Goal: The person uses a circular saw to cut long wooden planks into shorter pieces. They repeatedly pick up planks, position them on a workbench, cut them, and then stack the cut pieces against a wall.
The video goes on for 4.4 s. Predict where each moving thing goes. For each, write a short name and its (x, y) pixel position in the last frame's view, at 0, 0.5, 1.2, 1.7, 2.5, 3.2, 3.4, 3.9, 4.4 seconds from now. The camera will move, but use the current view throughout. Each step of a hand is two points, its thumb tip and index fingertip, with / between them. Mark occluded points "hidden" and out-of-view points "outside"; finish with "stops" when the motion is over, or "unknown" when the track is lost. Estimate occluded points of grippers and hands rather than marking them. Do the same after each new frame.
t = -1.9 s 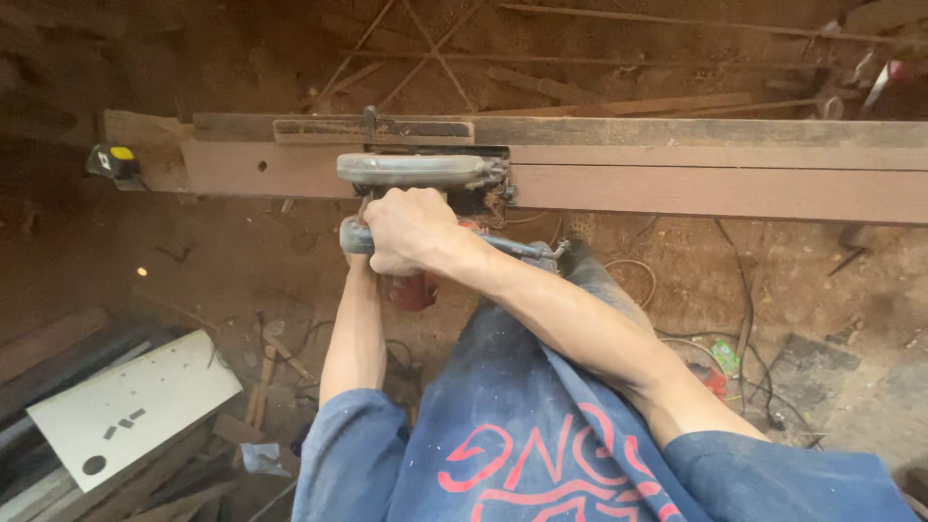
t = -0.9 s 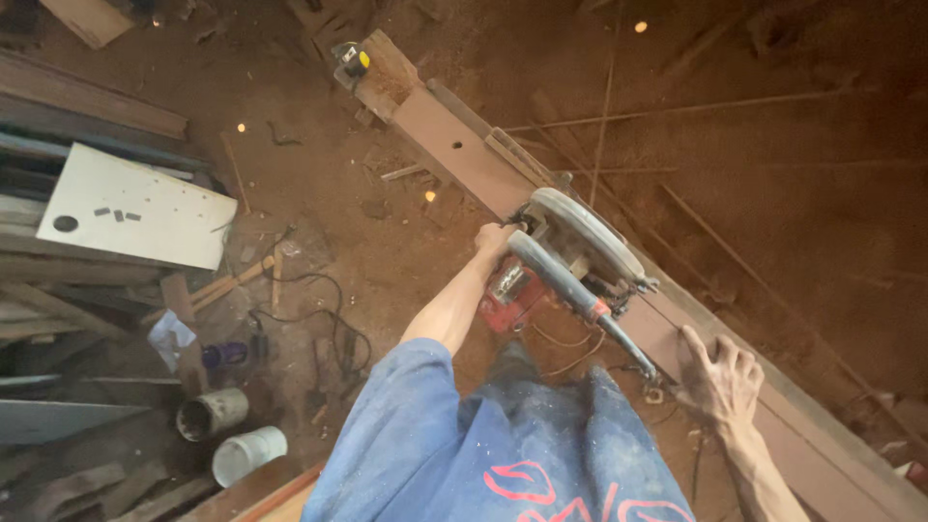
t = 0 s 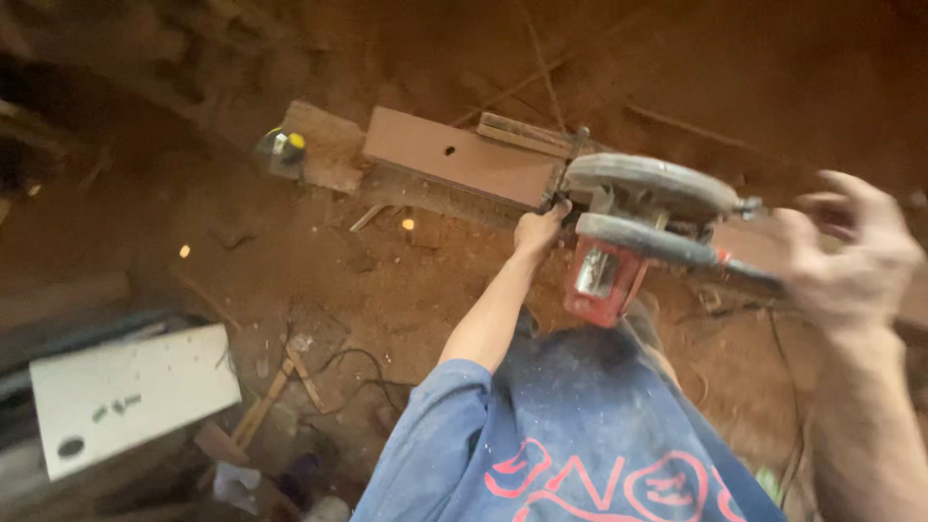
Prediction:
circular saw with red motor: (638, 225) (632, 230) (584, 213) (521, 194) (425, 173) (392, 155) (380, 150) (342, 134) (357, 143)
left hand: (567, 201)/(557, 233) (566, 211)/(559, 234) (521, 199)/(517, 220) (464, 181)/(465, 199) (392, 162)/(400, 177) (365, 160)/(365, 176) (354, 160)/(357, 169) (327, 144)/(337, 153) (314, 129)/(321, 137)
right hand: (760, 232)/(798, 191) (584, 236)/(591, 208) (521, 212)/(541, 193) (443, 186)/(463, 165) (342, 153)/(368, 147) (300, 136)/(321, 133) (286, 128)/(305, 128) (246, 113)/(265, 116) (308, 159)/(320, 137)

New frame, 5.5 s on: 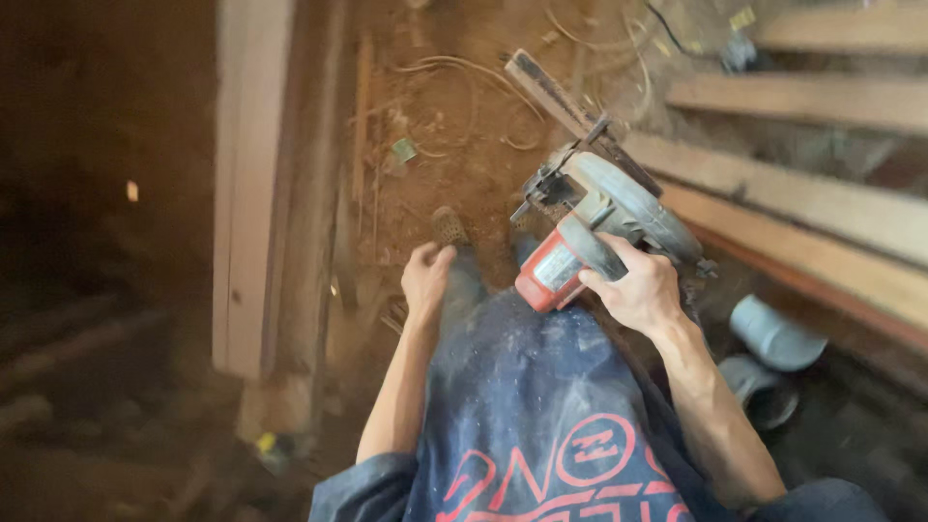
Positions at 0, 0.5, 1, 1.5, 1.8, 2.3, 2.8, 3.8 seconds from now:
circular saw with red motor: (602, 225) (592, 235) (570, 155) (565, 153) (567, 141) stops
reddish-brown wooden plank: (254, 130) (254, 130) (254, 130) (254, 130) (254, 130) (286, 58) outside (547, 193)
left hand: (451, 250)/(434, 245) (479, 229)/(465, 224) (480, 230)/(472, 230) (480, 240)/(476, 241) (428, 220)/(420, 215) (291, 323)/(215, 291) (392, 288)/(347, 239) outside
right hand: (584, 274)/(596, 235) (587, 243)/(603, 221) (557, 169)/(558, 149) (549, 174)/(554, 155) (540, 172)/(546, 153) (450, 221)/(457, 202) (352, 198)/(410, 156) (639, 389)/(656, 341)

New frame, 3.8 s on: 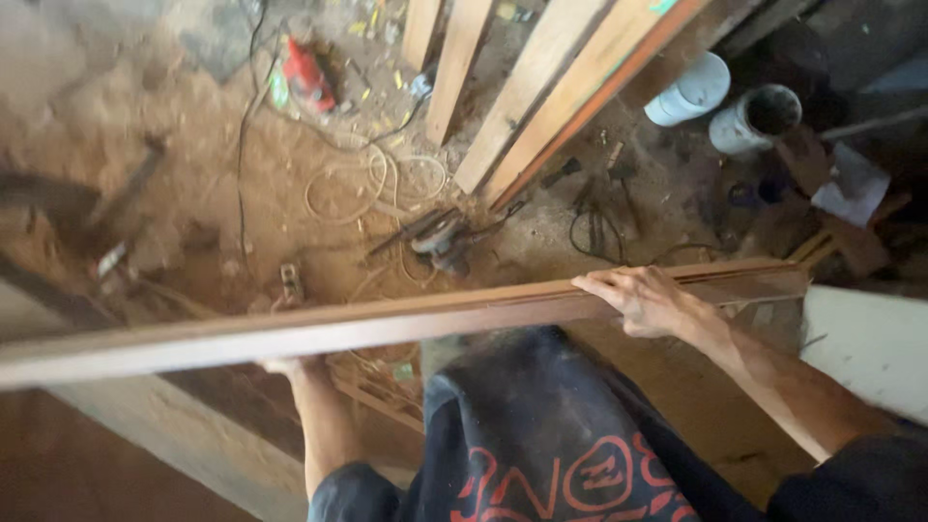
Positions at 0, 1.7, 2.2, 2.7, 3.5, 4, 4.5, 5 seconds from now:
reddish-brown wooden plank: (420, 319) (492, 23) (550, 159) outside outside outside stops
light tan plank with dark knot: (458, 58) (458, 58) (458, 58) (458, 58) (458, 58) (458, 58) outside outside
left hand: (247, 332)/(272, 297) (397, 134)/(400, 129) (488, 146)/(462, 116) outside outside outside outside outside
right hand: (625, 302)/(577, 276) (462, 76)/outside (829, 187)/(889, 200) outside outside outside outside outside

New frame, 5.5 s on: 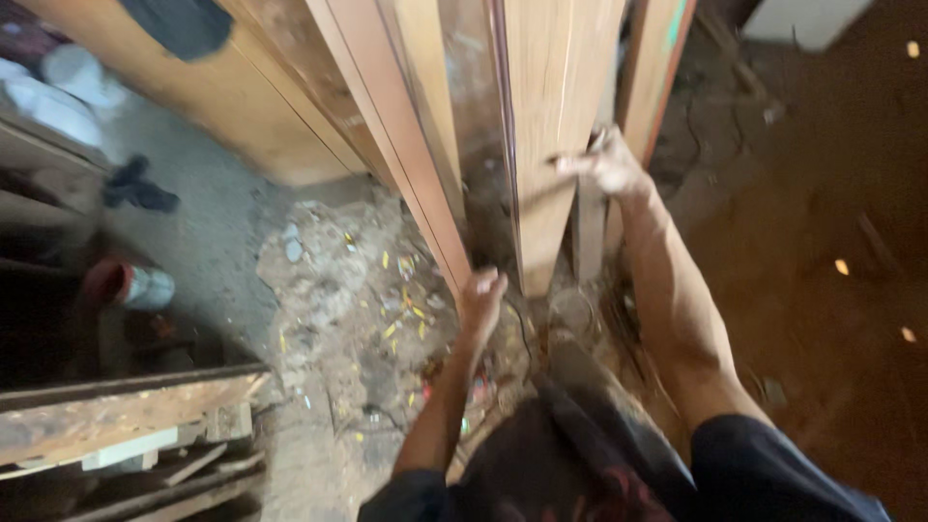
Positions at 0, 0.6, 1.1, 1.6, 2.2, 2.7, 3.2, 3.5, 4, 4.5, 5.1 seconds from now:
light tan plank with dark knot: (554, 123) (588, 142) (625, 43) (750, 99) outside outside outside outside outside outside outside
left hand: (503, 275)/(494, 269) (587, 191)/(554, 155) (587, 208)/(568, 186) (694, 322)/(692, 290) (793, 437)/(798, 458) outside outside outside outside outside outside
right hand: (557, 164)/(552, 132) (595, 215)/(591, 180) (612, 249)/(644, 219) (774, 273)/(871, 261) outside outside outside outside outside outside outside

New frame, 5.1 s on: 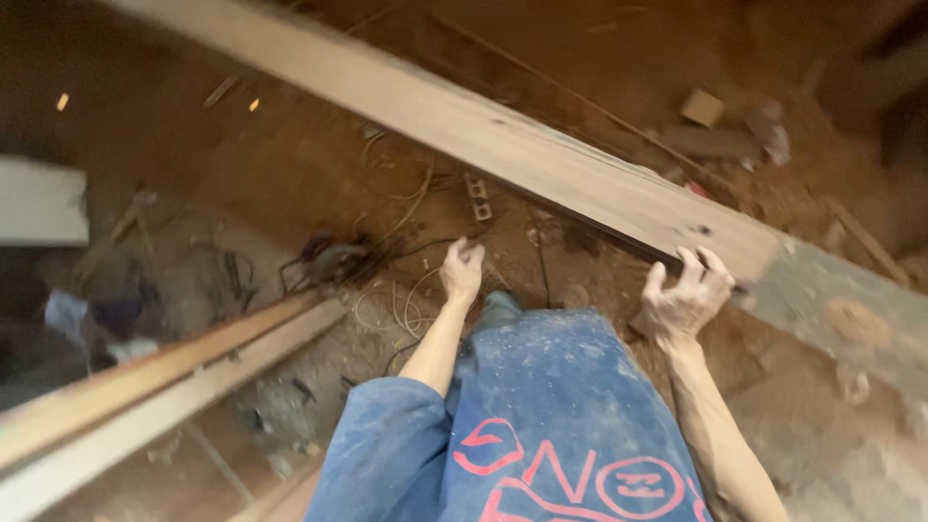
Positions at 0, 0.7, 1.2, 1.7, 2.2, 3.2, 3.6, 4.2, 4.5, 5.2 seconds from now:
light tan plank with dark knot: (450, 123) (499, 151) (534, 157) (489, 194) (450, 186) (438, 205) (399, 212) (461, 244) stops
left hand: (480, 248)/(462, 239) (446, 335)/(435, 339) (538, 283)/(528, 277) (608, 269)/(567, 275) (613, 272)/(540, 269) (591, 323)/(511, 305) (530, 339)/(523, 330) (523, 314)/(567, 297) (532, 307)/(565, 293) (523, 318)/(567, 300)
right hand: (662, 265)/(684, 250) (644, 255)/(652, 193) (718, 290)/(730, 213) (686, 345)/(681, 272) (675, 342)/(645, 302) (633, 372)/(609, 326) (590, 397)/(587, 359) (628, 397)/(642, 360) (637, 379)/(643, 344) (625, 391)/(646, 357)

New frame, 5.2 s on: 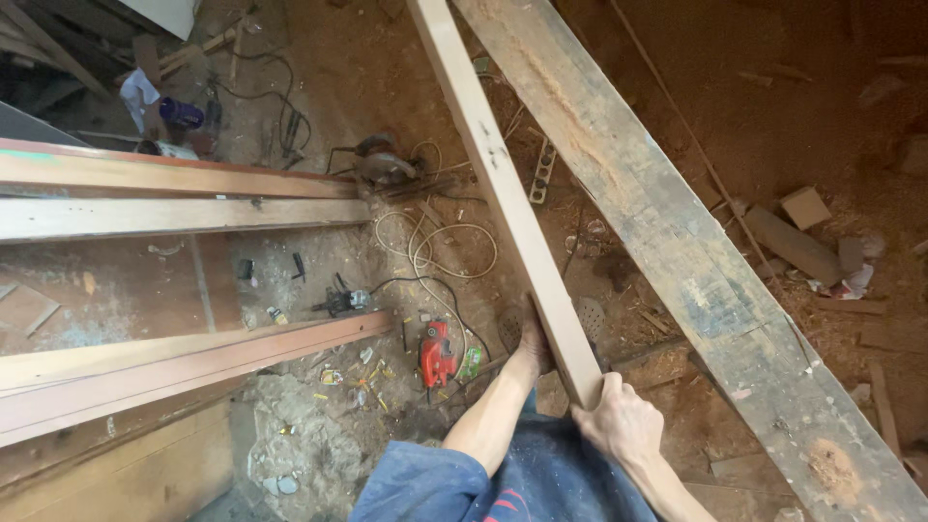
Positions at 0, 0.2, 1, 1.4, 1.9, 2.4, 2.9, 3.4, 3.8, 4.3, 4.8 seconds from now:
circular saw with red motor: (384, 165) (384, 165) (384, 165) (384, 165) (384, 165) (384, 165) (384, 165) (384, 165) (384, 165) (376, 160) (302, 137)
light tan plank with dark knot: (502, 188) (502, 186) (503, 185) (539, 164) (606, 136) (587, 120) (587, 120) hidden hidden hidden hidden
left hand: (520, 295)/(569, 302) (527, 289)/(571, 303) (567, 311)/(557, 302) (635, 288)/(611, 303) (556, 288)/(532, 286) (448, 358)/(458, 370) (359, 259)/(367, 271) (371, 258)/(382, 258) (411, 188)/(417, 190) (393, 202)/(401, 207) (322, 275)/(325, 275)
right hand: (574, 407)/(611, 388) (572, 413)/(606, 391) (579, 382)/(602, 364) (660, 361)/(688, 347) (730, 325)/(782, 295) (546, 284)/(547, 258) (422, 206)/(430, 189) (372, 158)/(380, 156) (392, 140)/(392, 151) (400, 160)/(394, 172) (314, 162)/(313, 147)

